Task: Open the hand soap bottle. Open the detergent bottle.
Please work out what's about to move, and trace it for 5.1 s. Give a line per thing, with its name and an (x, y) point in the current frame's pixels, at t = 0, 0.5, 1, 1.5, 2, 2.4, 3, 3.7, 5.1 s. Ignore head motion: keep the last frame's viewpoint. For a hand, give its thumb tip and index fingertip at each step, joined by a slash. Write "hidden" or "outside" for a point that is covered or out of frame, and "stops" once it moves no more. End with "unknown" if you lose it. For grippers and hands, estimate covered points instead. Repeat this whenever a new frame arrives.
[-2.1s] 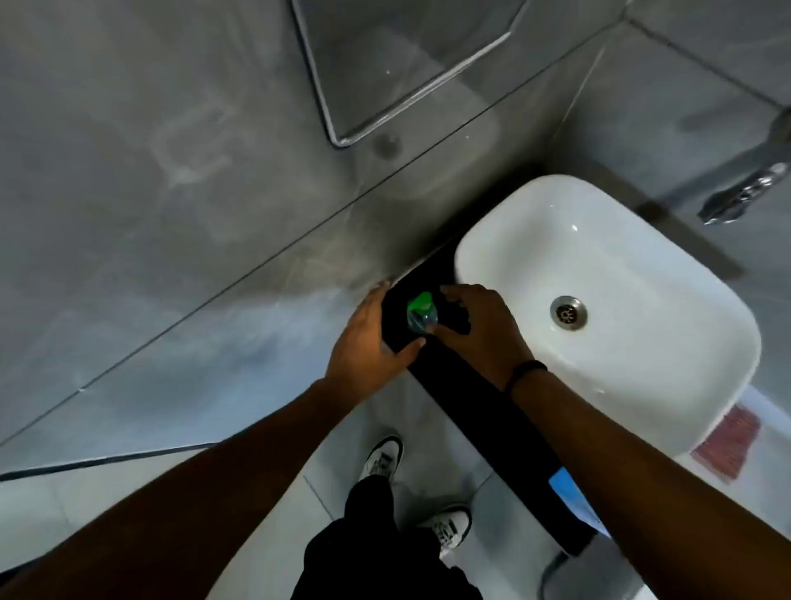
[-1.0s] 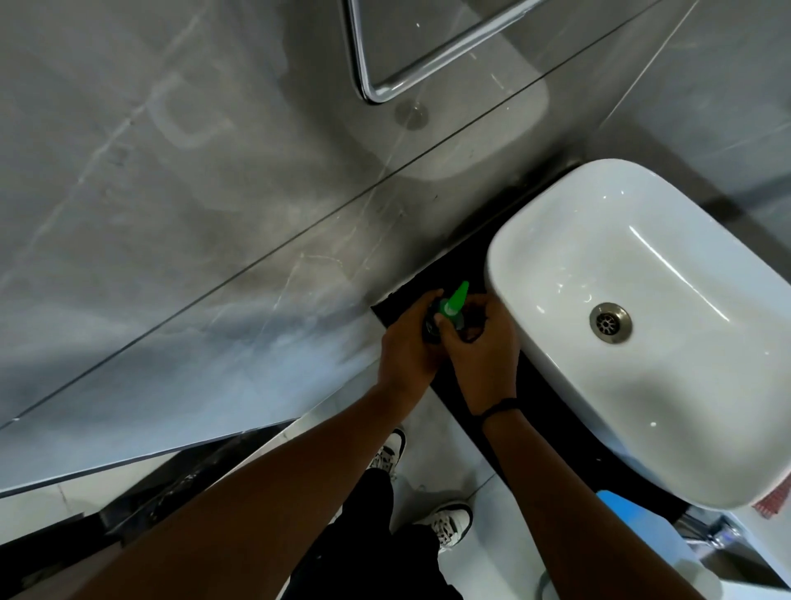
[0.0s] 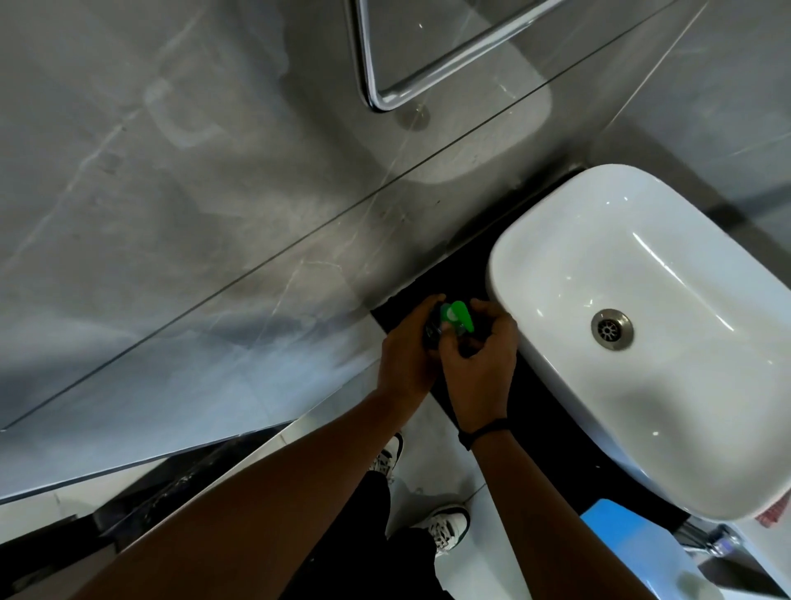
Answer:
green soap pump with tube: (456, 318) (457, 311) (452, 308) (455, 312) (545, 299) (489, 392) (487, 394) (493, 399) (493, 399)
blue detergent bottle: (643, 550) (643, 550) (643, 550) (643, 550) (643, 550) (643, 550) (643, 550) (643, 550) (661, 571)
left hand: (451, 328)/(437, 299) (452, 325)/(441, 303) (452, 322)/(445, 307) (456, 324)/(440, 300) (475, 340)/(440, 295) (474, 339)/(441, 295) (476, 348)/(423, 288) outside/(654, 515) (688, 594)/(664, 523)
right hand: (444, 327)/(466, 305) (425, 321)/(453, 311) (439, 329)/(458, 302) (443, 322)/(458, 300) (527, 313)/(563, 291) (477, 397)/(489, 382) (477, 408)/(493, 382) outside/(723, 576) outside/(708, 572)

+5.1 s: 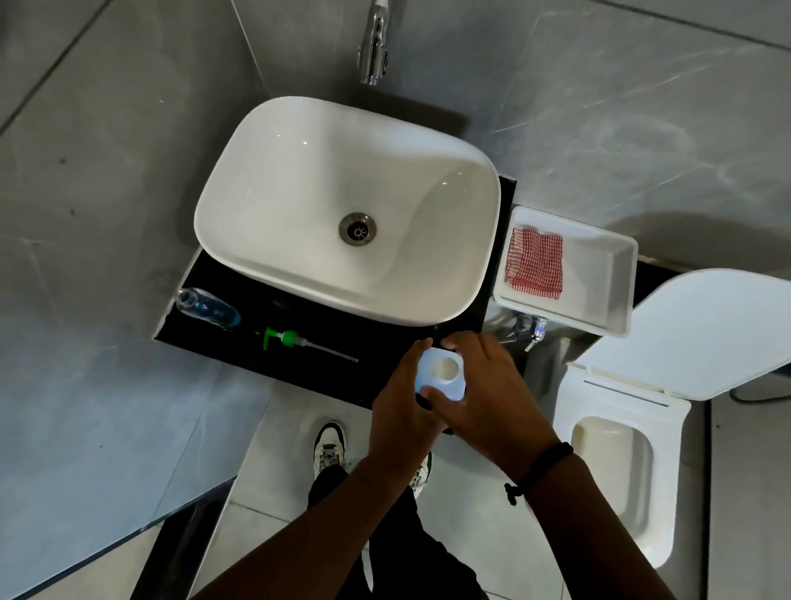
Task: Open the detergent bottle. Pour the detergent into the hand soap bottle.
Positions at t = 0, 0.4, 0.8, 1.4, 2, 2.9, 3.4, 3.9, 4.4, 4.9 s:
clear hand soap bottle: (209, 308) (209, 308) (209, 308) (209, 308) (209, 308) (209, 308) (209, 308) (208, 306) (222, 305) (266, 308)
blue detergent bottle: (439, 375) (437, 375) (435, 377) (436, 374) (436, 374) (439, 376) (437, 374) (433, 373) (404, 328) (357, 261)
white bottle cap: (446, 369) (446, 368) (444, 368) (446, 368) (449, 366) (452, 339) stops
left hand: (448, 376)/(424, 341) (453, 381)/(424, 343) (454, 377)/(425, 350) (447, 382)/(422, 346) (465, 392)/(426, 343) (468, 405)/(414, 339) (282, 371)/(212, 346) (244, 303)/(192, 286) (259, 313)/(223, 285) (301, 321)/(268, 282)
right hand: (426, 393)/(440, 352) (430, 378)/(445, 356) (433, 391)/(431, 353) (429, 392)/(436, 348) (443, 380)/(433, 354) (469, 353)/(470, 334) (395, 392)/(456, 350) (391, 376)/(444, 355) (352, 359)/(402, 298) (336, 306)/(344, 230)

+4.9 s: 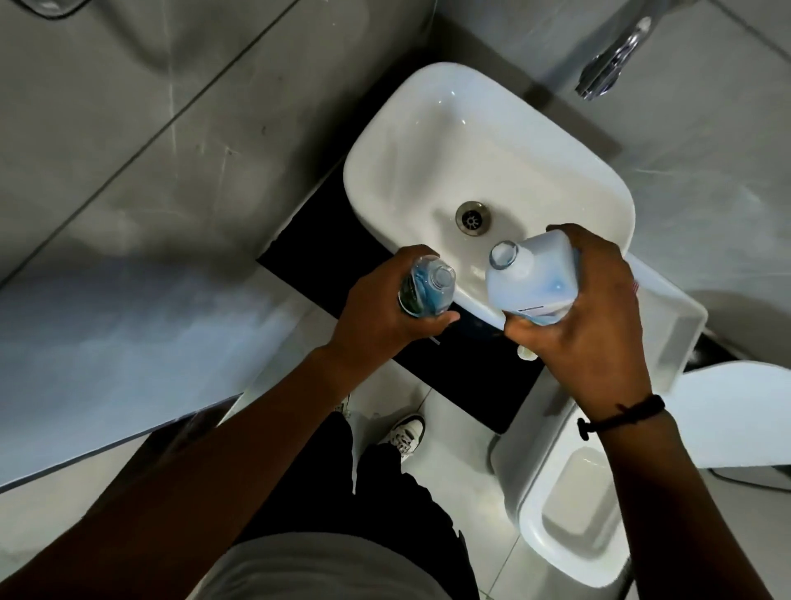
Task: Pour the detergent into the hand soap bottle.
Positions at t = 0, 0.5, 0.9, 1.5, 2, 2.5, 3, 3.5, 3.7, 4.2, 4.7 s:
clear hand soap bottle: (426, 287) (441, 291) (446, 290) (450, 287) (451, 290) (453, 292) (450, 293) (450, 297) stops
blue detergent bottle: (535, 277) (546, 260) (559, 250) (560, 247) (569, 251) (575, 250) (577, 250) (577, 257) (577, 260) (577, 268) (576, 274)
left hand: (459, 311)/(433, 263) (471, 314)/(441, 259) (474, 312)/(443, 256) (477, 308)/(446, 254) (478, 309)/(446, 257) (481, 311)/(449, 258) (477, 311)/(445, 261) (479, 315)/(447, 265) (479, 317)/(446, 266) (477, 319)/(445, 269) (480, 322)/(449, 273)
right hand: (507, 312)/(541, 247) (537, 305)/(570, 217) (565, 298)/(593, 198) (575, 296)/(596, 194) (581, 298)/(606, 194) (582, 300)/(608, 193) (586, 301)/(614, 192) (591, 303)/(617, 193) (592, 304)/(614, 196) (594, 308)/(616, 201) (589, 314)/(616, 207)

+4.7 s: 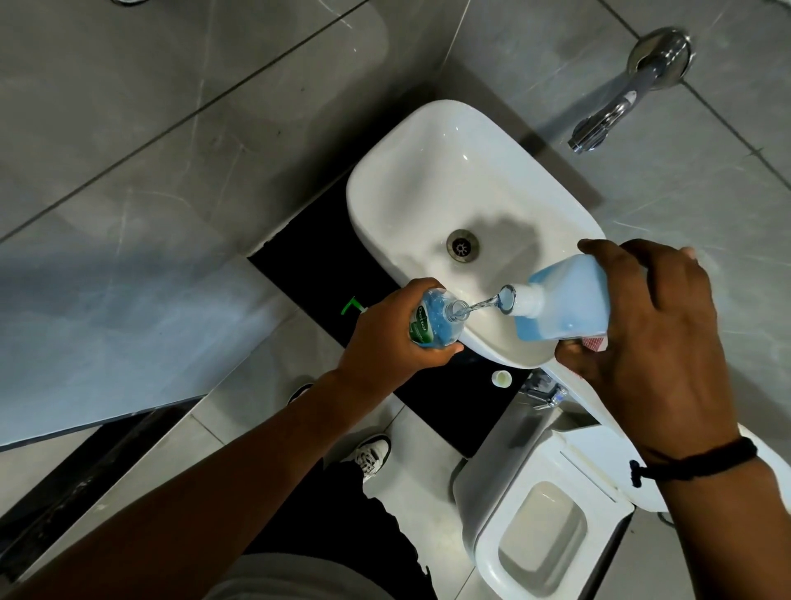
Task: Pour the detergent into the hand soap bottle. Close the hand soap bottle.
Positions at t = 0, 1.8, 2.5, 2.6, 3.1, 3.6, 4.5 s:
clear hand soap bottle: (438, 319) (312, 268) (312, 267) stops
green soap pump with tube: (352, 306) (352, 306) (358, 309) (356, 307) (346, 241) (305, 202) (296, 243)
blue detergent bottle: (561, 299) (472, 380) (448, 367) stops
left hand: (463, 342)/(438, 292) (347, 280)/(310, 249) (339, 278)/(305, 235) (339, 277)/(306, 236) (336, 275)/(304, 238) (335, 272)/(304, 235) (322, 269)/(303, 240)
right hand: (565, 345)/(596, 249) (442, 379)/(499, 373) (358, 323)/(375, 295) (360, 319)/(370, 297) (360, 257)/(368, 238) (325, 228)/(334, 206) (296, 270)/(318, 251)

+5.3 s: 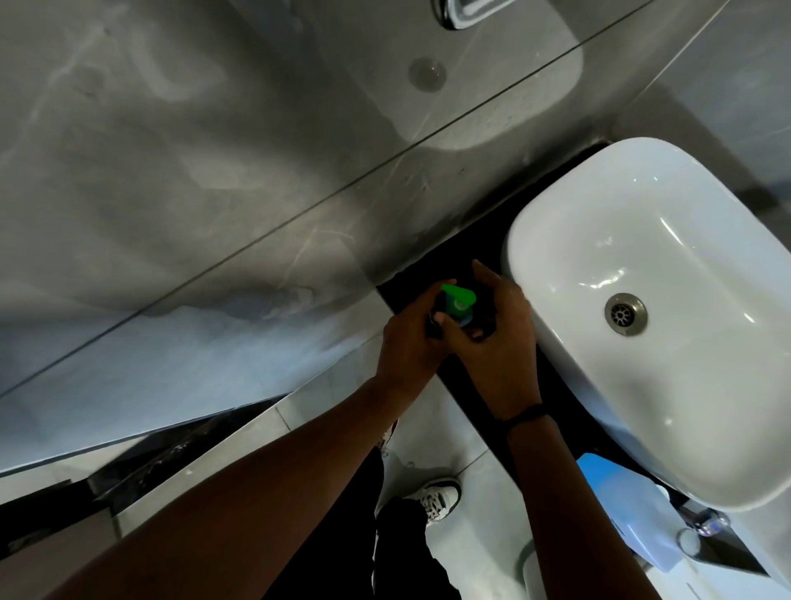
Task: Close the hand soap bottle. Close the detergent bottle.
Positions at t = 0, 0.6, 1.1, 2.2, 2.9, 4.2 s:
clear hand soap bottle: (441, 314) (442, 315) (441, 315) (445, 316) (445, 320) (479, 332)
blue detergent bottle: (634, 510) (634, 510) (634, 510) (634, 510) (634, 510) (729, 576)
left hand: (469, 312)/(451, 283) (473, 321)/(444, 279) (472, 319)/(445, 279) (476, 315)/(457, 283) (480, 327)/(445, 276) (673, 581)/(651, 479)
right hand: (436, 316)/(469, 271) (447, 315)/(472, 307) (439, 309)/(473, 308) (454, 300)/(469, 273) (481, 312)/(457, 289) (642, 514)/(664, 496)

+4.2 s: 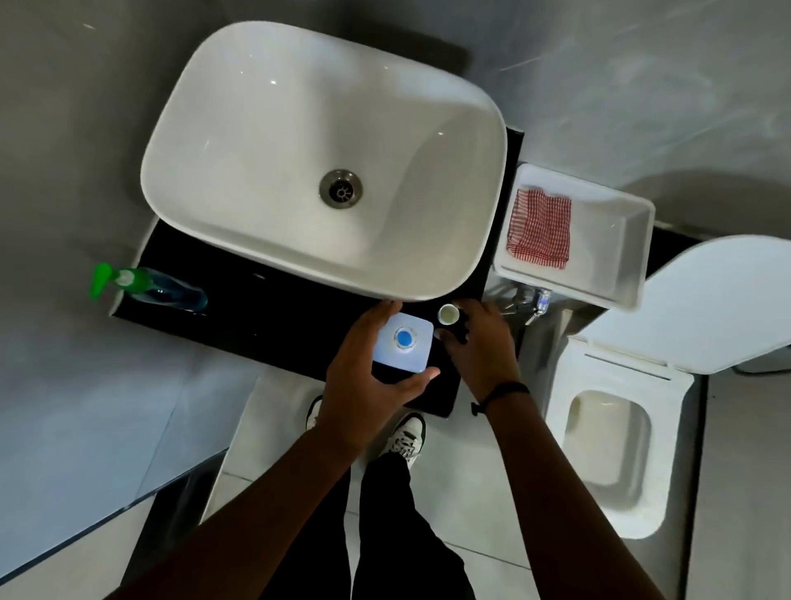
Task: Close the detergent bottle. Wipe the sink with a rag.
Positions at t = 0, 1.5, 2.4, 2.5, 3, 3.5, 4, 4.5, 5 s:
blue detergent bottle: (402, 343) (376, 355) (384, 352) (383, 352) (379, 357) (379, 356) (377, 351) (476, 342) (694, 247)
white bottle cap: (449, 314) (408, 335) (408, 338) (407, 339) (410, 340) (410, 336) (415, 340) (489, 345) (689, 258)
left hand: (435, 373)/(388, 308) (429, 373)/(396, 304) (425, 370)/(397, 309) (422, 370)/(396, 310) (429, 364)/(397, 307) (432, 368)/(399, 307) (394, 403)/(365, 315) (415, 398)/(405, 333) (535, 304)/(517, 248)
right hand: (440, 337)/(451, 310) (401, 356)/(393, 321) (386, 359)/(420, 331) (386, 368)/(410, 311) (398, 362)/(394, 324) (401, 356)/(403, 324) (357, 371)/(446, 330) (432, 347)/(484, 342) (616, 264)/(672, 263)

